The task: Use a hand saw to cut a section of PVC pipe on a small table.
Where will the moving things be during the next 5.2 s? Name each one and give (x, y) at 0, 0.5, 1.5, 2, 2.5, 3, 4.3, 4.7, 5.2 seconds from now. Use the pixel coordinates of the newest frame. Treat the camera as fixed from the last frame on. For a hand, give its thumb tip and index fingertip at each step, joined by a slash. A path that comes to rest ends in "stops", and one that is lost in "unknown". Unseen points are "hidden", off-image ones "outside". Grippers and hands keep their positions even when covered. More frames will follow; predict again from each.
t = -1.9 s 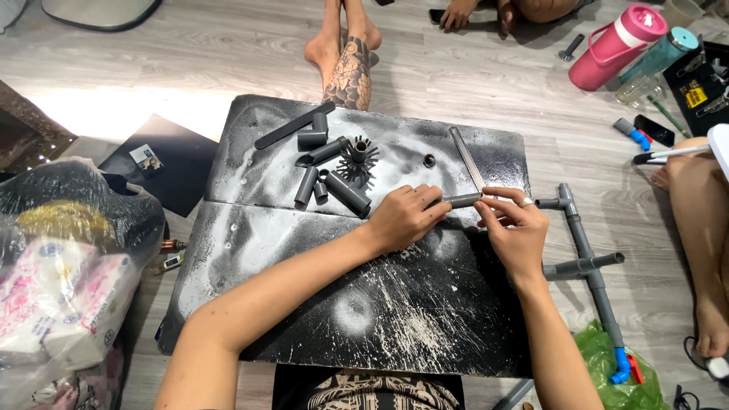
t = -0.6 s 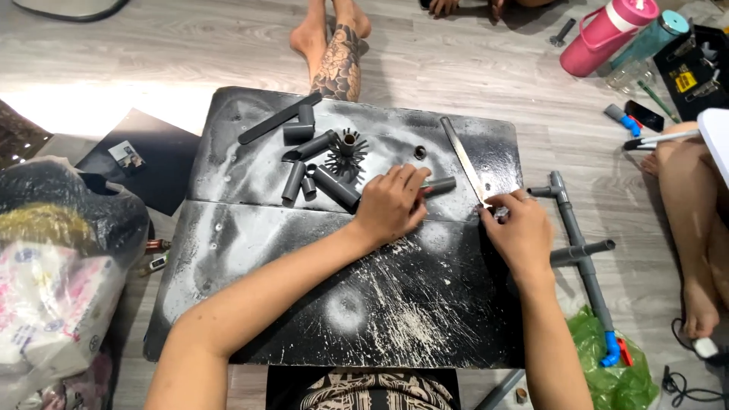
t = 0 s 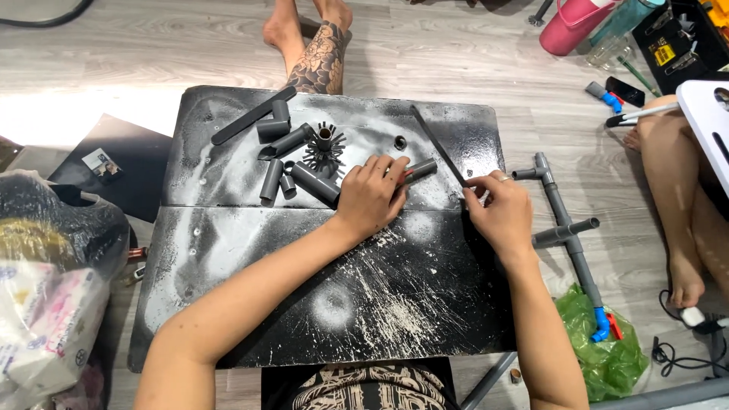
hand saw with thin blade and black handle: (450, 163) (445, 172) (447, 156) (449, 157) (449, 159) (457, 148) (444, 165) (441, 163) (449, 158)
right hand: (465, 190)/(468, 183) (455, 190)/(456, 184) (461, 189)/(464, 188) (459, 191)/(461, 188) (460, 189)/(463, 187) (462, 185)/(468, 185) (454, 195)/(461, 195) (454, 196)/(459, 197) (460, 189)/(467, 191)

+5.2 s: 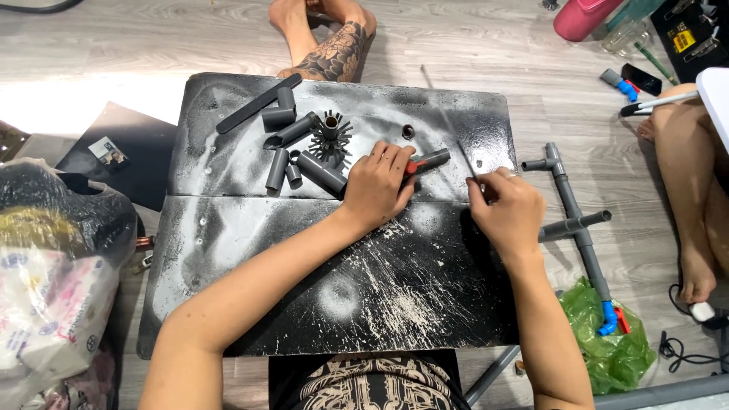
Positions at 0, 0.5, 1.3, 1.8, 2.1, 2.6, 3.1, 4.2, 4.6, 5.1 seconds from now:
hand saw with thin blade and black handle: (460, 148) (460, 148) (456, 156) (465, 147) (458, 149) (456, 157) (453, 165) (466, 197) (482, 205) (481, 208)
left hand: (412, 182)/(409, 150) (411, 170)/(409, 151) (410, 172)/(408, 146) (410, 173)/(410, 147) (408, 171)/(412, 148) (402, 175)/(430, 141) (400, 175)/(426, 144) (408, 183)/(425, 154) (407, 183)/(424, 156) (419, 172)/(414, 162)
right hand: (470, 181)/(477, 183) (468, 182)/(476, 184) (466, 185)/(475, 186) (470, 179)/(479, 181) (469, 180)/(474, 178) (472, 184)/(469, 169) (469, 193)/(463, 170) (490, 245)/(496, 222) (511, 247)/(512, 236) (502, 252)/(506, 245)

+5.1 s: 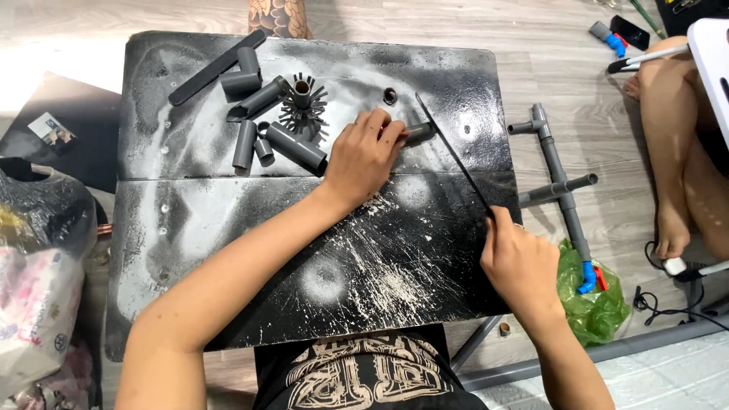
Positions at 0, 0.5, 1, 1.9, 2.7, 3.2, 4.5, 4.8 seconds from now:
hand saw with thin blade and black handle: (468, 177) (459, 182) (460, 179) (445, 161) (449, 161) (454, 169) (455, 170) (442, 148)
right hand: (490, 222)/(493, 215) (477, 237)/(486, 243) (481, 235)/(487, 238) (467, 205)/(472, 205) (469, 201)/(477, 201) (473, 208)/(479, 210) (476, 215)/(481, 212) (459, 182)/(466, 181)

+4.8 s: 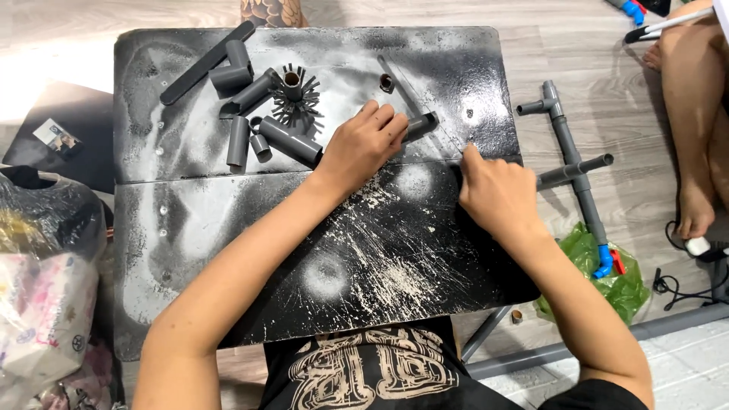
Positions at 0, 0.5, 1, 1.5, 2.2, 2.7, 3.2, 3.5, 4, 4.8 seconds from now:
hand saw with thin blade and black handle: (447, 132) (453, 144) (458, 154) (452, 143) (447, 133) (449, 141) (450, 141) (454, 146) (453, 146) (456, 152)
right hand: (465, 167)/(472, 166) (474, 192)/(481, 189) (484, 202)/(491, 204) (480, 191)/(485, 188) (474, 179)/(479, 176) (468, 183)/(486, 191) (472, 178)/(485, 184) (479, 189)/(490, 196) (477, 187)/(489, 192) (478, 190)/(492, 197)

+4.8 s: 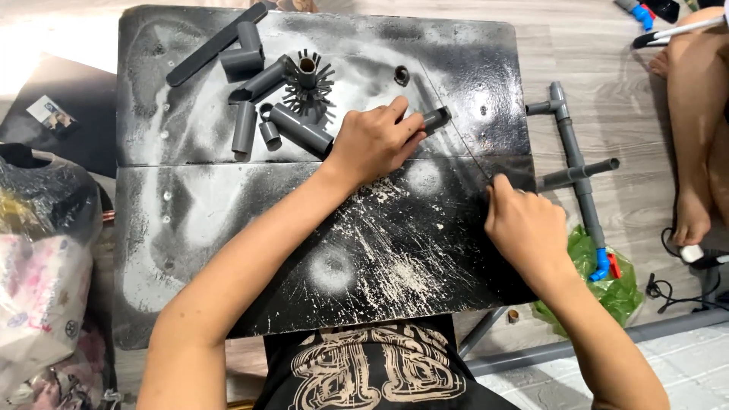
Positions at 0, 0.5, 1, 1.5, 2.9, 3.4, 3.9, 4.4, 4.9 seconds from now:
hand saw with thin blade and black handle: (469, 150) (474, 151) (474, 154) (475, 150) (470, 153) (472, 154) (472, 154) (466, 142) (457, 136)
right hand: (490, 190)/(502, 198) (499, 195)/(512, 200) (498, 196)/(512, 203) (499, 192)/(513, 198) (491, 192)/(505, 199) (490, 192)/(502, 196) (493, 196)/(504, 202) (487, 177)/(499, 184) (482, 173)/(491, 178)

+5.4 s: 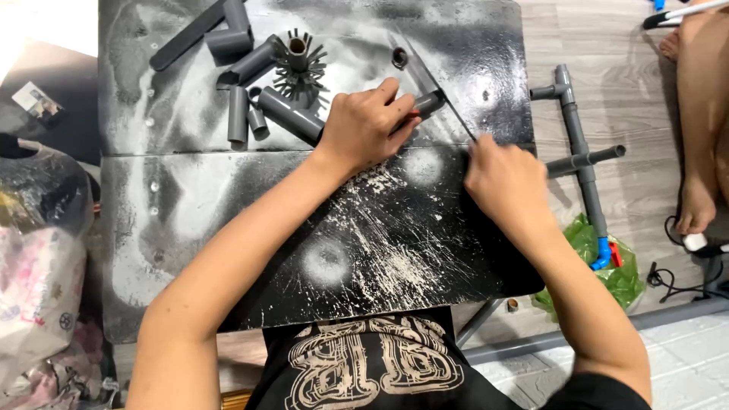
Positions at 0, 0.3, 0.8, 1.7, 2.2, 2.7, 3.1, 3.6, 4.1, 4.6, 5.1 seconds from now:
hand saw with thin blade and black handle: (454, 112) (466, 141) (471, 140) (439, 88) (446, 99) (446, 95) (447, 97) (454, 92) (493, 79) (486, 89) (475, 91)
right hand: (471, 146)/(483, 155) (486, 187)/(499, 195) (492, 185)/(505, 192) (458, 131)/(468, 138) (452, 133)/(470, 142) (449, 136)/(469, 144) (450, 135)/(468, 142) (471, 128)/(479, 130) (499, 130)/(540, 79) (495, 134)/(536, 81) (476, 128)/(508, 105)

